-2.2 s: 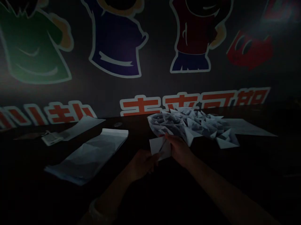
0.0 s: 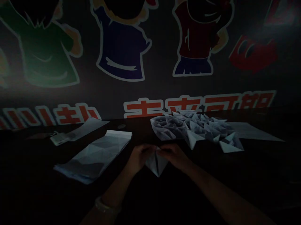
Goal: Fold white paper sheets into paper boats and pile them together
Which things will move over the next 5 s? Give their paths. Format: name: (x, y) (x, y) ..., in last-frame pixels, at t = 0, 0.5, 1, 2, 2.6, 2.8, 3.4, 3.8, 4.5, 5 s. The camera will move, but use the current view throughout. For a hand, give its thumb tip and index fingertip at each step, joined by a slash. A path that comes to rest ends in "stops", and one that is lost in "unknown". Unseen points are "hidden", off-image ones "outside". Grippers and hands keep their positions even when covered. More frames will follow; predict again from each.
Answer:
white folded paper boat: (157, 162) (155, 137) (154, 138) (145, 141) (149, 142) (150, 141) (153, 141) (156, 140) (153, 144) (155, 142)
left hand: (156, 148)/(157, 149) (134, 135)/(135, 134) (133, 135)/(135, 135) (145, 140)/(141, 132) (148, 140)/(147, 137) (152, 143)/(152, 141) (154, 143)/(153, 143) (154, 143)/(152, 143) (150, 144)/(146, 138) (146, 139)/(147, 142)
right hand: (157, 151)/(156, 155) (174, 133)/(174, 138) (175, 132)/(174, 138) (163, 140)/(162, 144) (155, 149)/(154, 145) (157, 146)/(157, 145) (160, 145)/(160, 145) (163, 141)/(162, 144) (162, 146)/(161, 146) (163, 143)/(163, 139)

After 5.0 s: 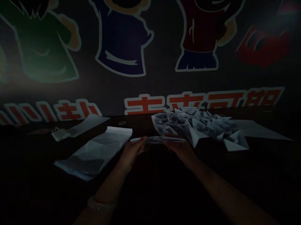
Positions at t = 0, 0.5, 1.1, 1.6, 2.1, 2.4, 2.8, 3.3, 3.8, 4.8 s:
white folded paper boat: (158, 140) (158, 145) (177, 140) (181, 140) (181, 132) (176, 132) (175, 129) (175, 129) hidden hidden
white paper sheet: (96, 151) (96, 151) (96, 151) (96, 151) (96, 151) (96, 152) (97, 149) (127, 122) (166, 177) outside
left hand: (147, 136)/(149, 139) (148, 140)/(152, 140) (135, 133)/(139, 136) (138, 136)/(142, 137) (134, 140)/(137, 139) (120, 149)/(116, 150) (114, 148)/(116, 149) (126, 144)/(135, 133) (171, 201)/(175, 196) unknown
right hand: (165, 140)/(165, 136) (165, 145)/(161, 137) (185, 135)/(186, 138) (186, 143)/(189, 147) (184, 134)/(185, 135) (181, 135)/(181, 131) (179, 136)/(177, 133) (175, 132)/(170, 133) (191, 156)/(186, 143) outside/(215, 203)

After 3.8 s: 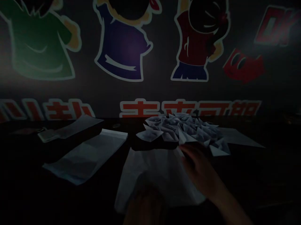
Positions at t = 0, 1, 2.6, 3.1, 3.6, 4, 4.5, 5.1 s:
white paper sheet: (158, 178) outside (162, 180) (152, 198) (161, 200) (165, 196) (167, 193) (164, 195)
right hand: (180, 160)/(177, 148) outside/(199, 203) (177, 164)/(171, 159) (163, 198)/(151, 186) (166, 203)/(166, 172) (179, 199)/(187, 178) (188, 190)/(197, 172) (147, 219)/(140, 198)

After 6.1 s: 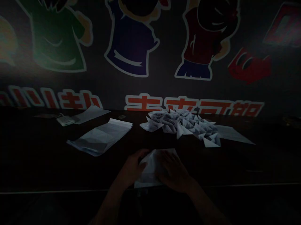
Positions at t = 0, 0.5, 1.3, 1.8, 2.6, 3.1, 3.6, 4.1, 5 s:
white paper sheet: (155, 167) (160, 168) (166, 170) (164, 170) (164, 170) (160, 170) (160, 171) (160, 170) (162, 170)
left hand: (144, 163)/(150, 151) (151, 179)/(157, 165) (152, 184)/(153, 166) (151, 183)/(154, 165) (157, 179)/(160, 164) (155, 186)/(160, 181) (150, 174)/(154, 177) (150, 169)/(153, 171) (153, 184)/(160, 175)
right hand: (158, 175)/(157, 156) (159, 178)/(159, 155) (167, 159)/(176, 149) (171, 159)/(165, 153) (176, 186)/(168, 167) (170, 185)/(168, 183) (170, 174)/(168, 173) (169, 170)/(168, 175) (178, 168)/(176, 165)

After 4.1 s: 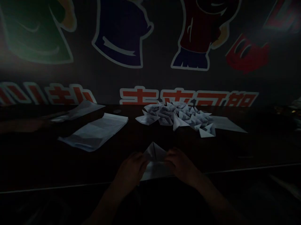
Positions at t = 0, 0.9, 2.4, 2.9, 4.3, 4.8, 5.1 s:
white paper sheet: (156, 162) (158, 161) (152, 156) (154, 156) (156, 155) (149, 149) (168, 166)
left hand: (146, 161)/(149, 163) (149, 175)/(157, 166) (146, 167)/(150, 166) (144, 170)/(149, 167) (152, 169)/(157, 166) (138, 160)/(143, 156) (140, 169)/(139, 164)
right hand: (165, 162)/(164, 166) (174, 159)/(172, 156) (164, 166)/(159, 164) (164, 170)/(161, 164) (181, 153)/(177, 155) (172, 169)/(165, 152) unknown

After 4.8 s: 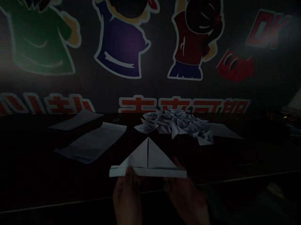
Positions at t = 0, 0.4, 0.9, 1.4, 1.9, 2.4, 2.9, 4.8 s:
white paper sheet: (148, 160) (168, 177) (165, 150) (165, 149) (164, 149) (164, 149) (168, 151) (170, 157)
left hand: (138, 172)/(143, 168) (140, 182)/(139, 177) (140, 158)/(139, 150) (142, 158)/(144, 160) (142, 157)/(142, 168) (143, 158)/(142, 170) (143, 159)/(141, 158) (142, 161)/(143, 160)

